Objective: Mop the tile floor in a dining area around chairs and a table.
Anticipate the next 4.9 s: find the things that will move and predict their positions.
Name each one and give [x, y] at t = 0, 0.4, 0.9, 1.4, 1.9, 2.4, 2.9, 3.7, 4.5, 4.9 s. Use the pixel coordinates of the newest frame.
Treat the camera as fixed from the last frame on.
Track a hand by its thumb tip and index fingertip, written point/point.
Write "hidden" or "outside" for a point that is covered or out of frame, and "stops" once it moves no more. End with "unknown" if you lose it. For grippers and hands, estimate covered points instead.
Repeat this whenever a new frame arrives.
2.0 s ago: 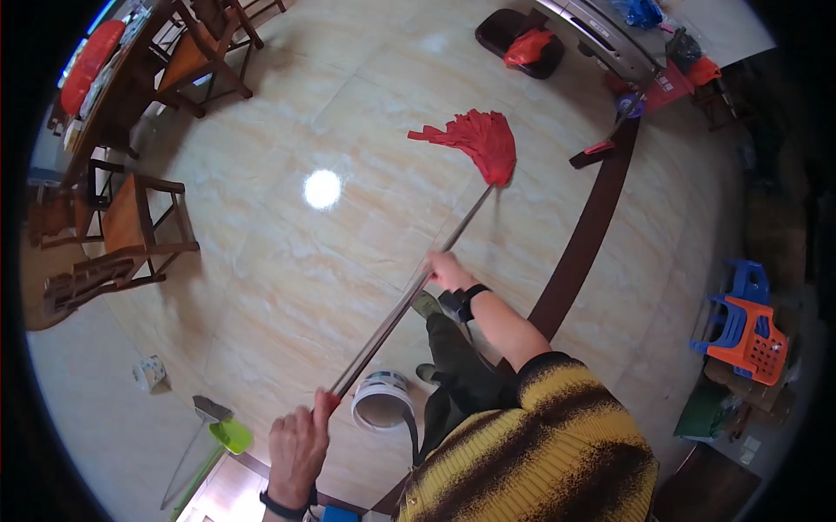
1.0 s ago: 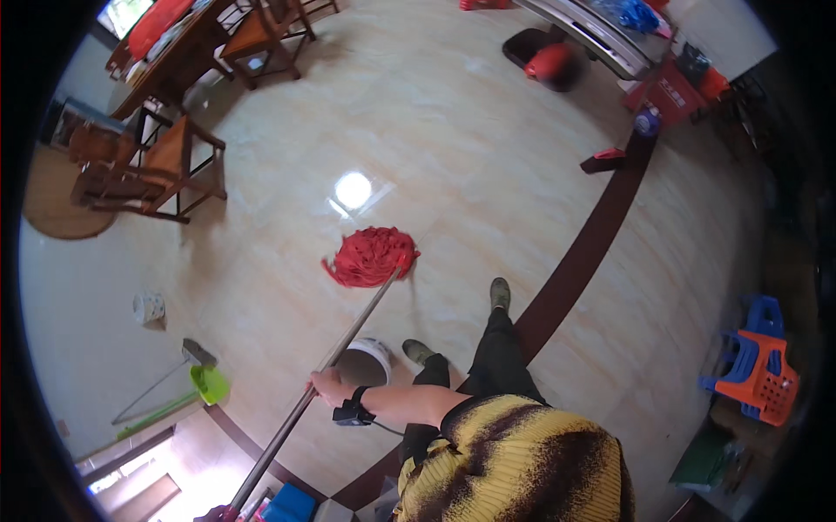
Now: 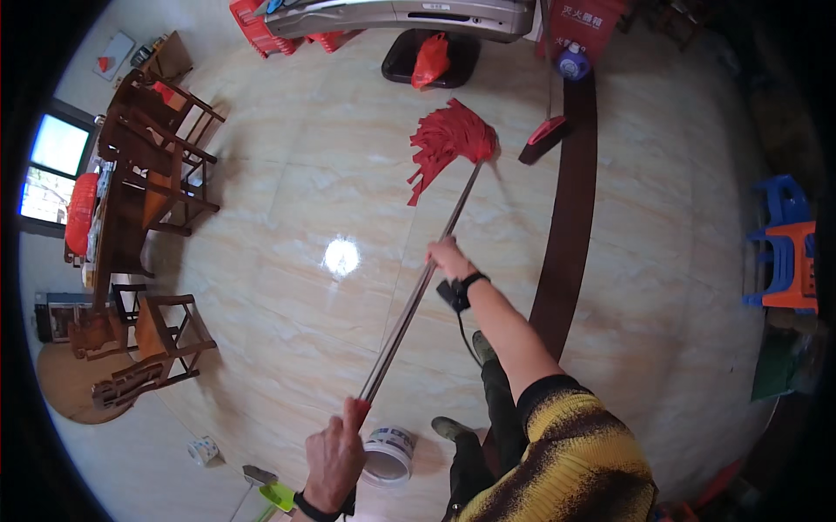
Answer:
red strip mop with metal handle: [449, 227] [382, 429] [361, 500] [436, 320] [460, 328] [371, 478] [517, 373] [575, 321] [615, 116] [622, 103]
left hand: [351, 433]/[350, 404] outside unknown
right hand: [428, 246]/[433, 245] [361, 426]/[373, 420] [341, 519]/[359, 513] [419, 343]/[435, 331] [433, 327]/[435, 331] [339, 474]/[343, 485] [480, 388]/[485, 395] [534, 336]/[538, 335] [588, 143]/[587, 150] [593, 128]/[593, 135]

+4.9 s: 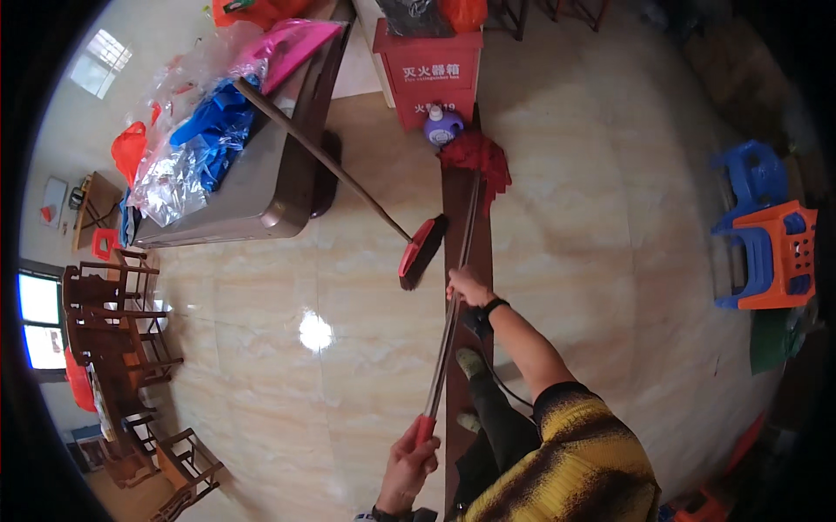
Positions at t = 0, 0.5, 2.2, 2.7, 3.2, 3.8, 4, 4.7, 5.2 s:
red strip mop with metal handle: [464, 257] [395, 297] [401, 248] [377, 151] [390, 252] [376, 174] [372, 153] [408, 274] [380, 166]
left hand: [430, 447]/[425, 425] [412, 509]/[389, 486] [431, 447]/[409, 429] [402, 273]/[382, 247] [365, 464]/[359, 420] [421, 294]/[395, 279] [420, 226]/[397, 213] [461, 451]/[435, 421] [413, 294]/[403, 284]
right hand: [446, 277]/[445, 288] [390, 325]/[391, 333] [402, 292]/[408, 296] [375, 178]/[376, 184] [386, 286]/[387, 299] [379, 204]/[387, 207] [377, 174]/[383, 177] [411, 320]/[415, 303] [377, 193]/[380, 202]

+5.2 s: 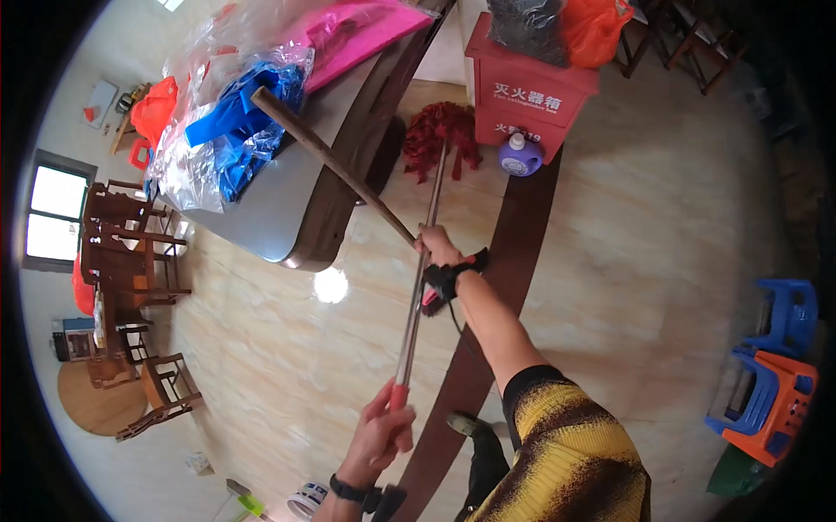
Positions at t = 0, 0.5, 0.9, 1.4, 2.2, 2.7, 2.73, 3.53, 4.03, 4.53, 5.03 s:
red strip mop with metal handle: [431, 219] [452, 316] [455, 428] [460, 403] [348, 503] [329, 516] [332, 515] [360, 335] [313, 443] [310, 488] [368, 378]
left hand: [414, 415]/[409, 394] outside/[362, 489] outside outside outside outside outside [338, 497]/[332, 491] outside outside [365, 519]/[362, 521]
right hand: [423, 229]/[423, 242] [430, 318]/[428, 329] [440, 396]/[439, 402] [460, 380]/[457, 383] [352, 485]/[352, 486] outside outside [380, 330]/[379, 338] [332, 438]/[341, 437] [303, 509]/[304, 513] [360, 403]/[362, 408]

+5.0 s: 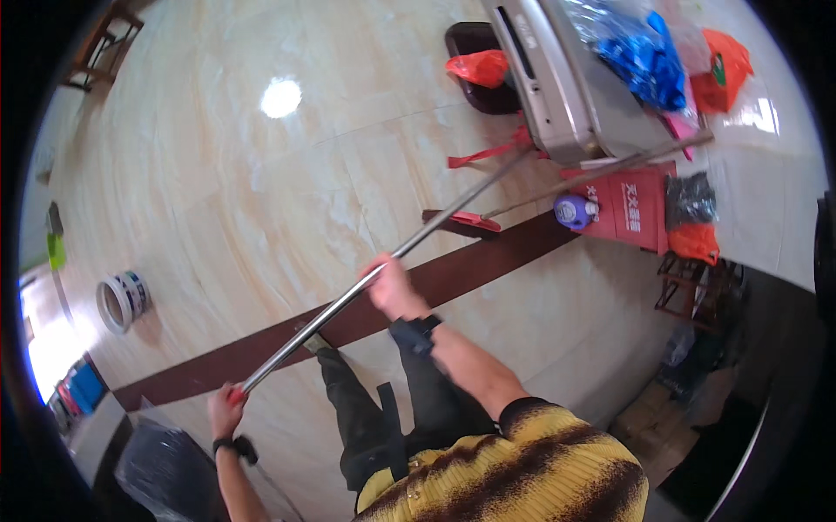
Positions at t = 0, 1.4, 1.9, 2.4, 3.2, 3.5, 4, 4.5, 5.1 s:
red strip mop with metal handle: [408, 245] [153, 398] hidden hidden [174, 510] outside outside [119, 466] [108, 421]
red broom with wooden handle: [581, 179] [581, 179] [581, 179] [581, 179] [101, 422] hidden hidden hidden hidden
right hand: [369, 261]/[368, 267] [148, 437]/[152, 441] [570, 195]/[580, 189] [586, 186]/[577, 182] unknown

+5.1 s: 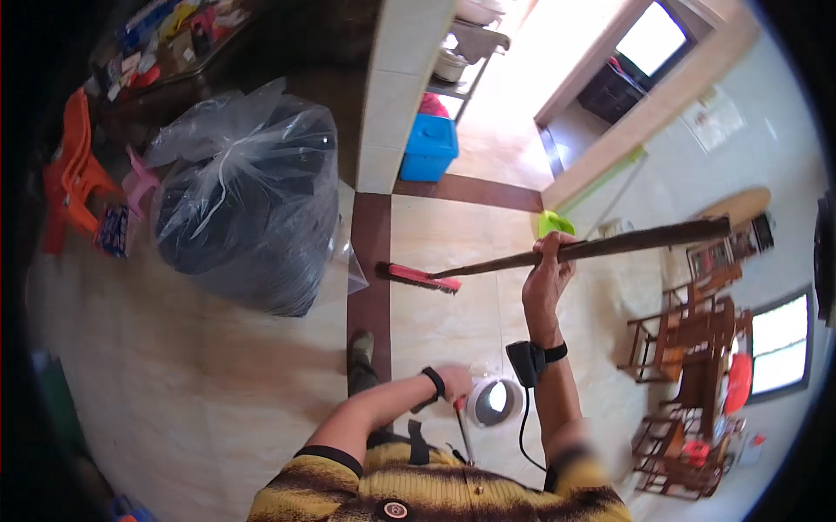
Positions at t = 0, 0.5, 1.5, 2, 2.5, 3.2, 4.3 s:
red strip mop with metal handle: [465, 435] [437, 409] [426, 394] [437, 390] [492, 437] [451, 443] outside
red broom with wooden handle: [522, 260] [440, 162] [360, 200] stops
left hand: [451, 399]/[456, 399] [431, 376]/[432, 376] [417, 374]/[417, 374] [402, 370]/[407, 373] [422, 367]/[430, 363] [424, 300]/[421, 289] outside
right hand: [555, 234]/[553, 242] [426, 124]/[429, 134] [394, 89]/[395, 93] [455, 333]/[456, 332] [450, 443]/[439, 443] [428, 392]/[427, 390] outside

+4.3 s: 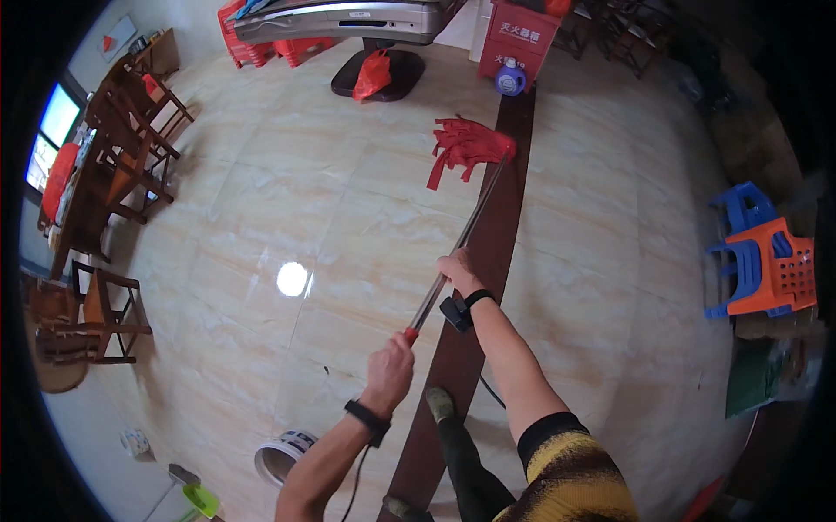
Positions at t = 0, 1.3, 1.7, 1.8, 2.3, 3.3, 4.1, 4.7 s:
red strip mop with metal handle: [462, 240] outside outside outside outside outside [197, 496] outside
right hand: [442, 261]/[449, 258] outside outside outside outside outside [221, 484]/[227, 483] outside

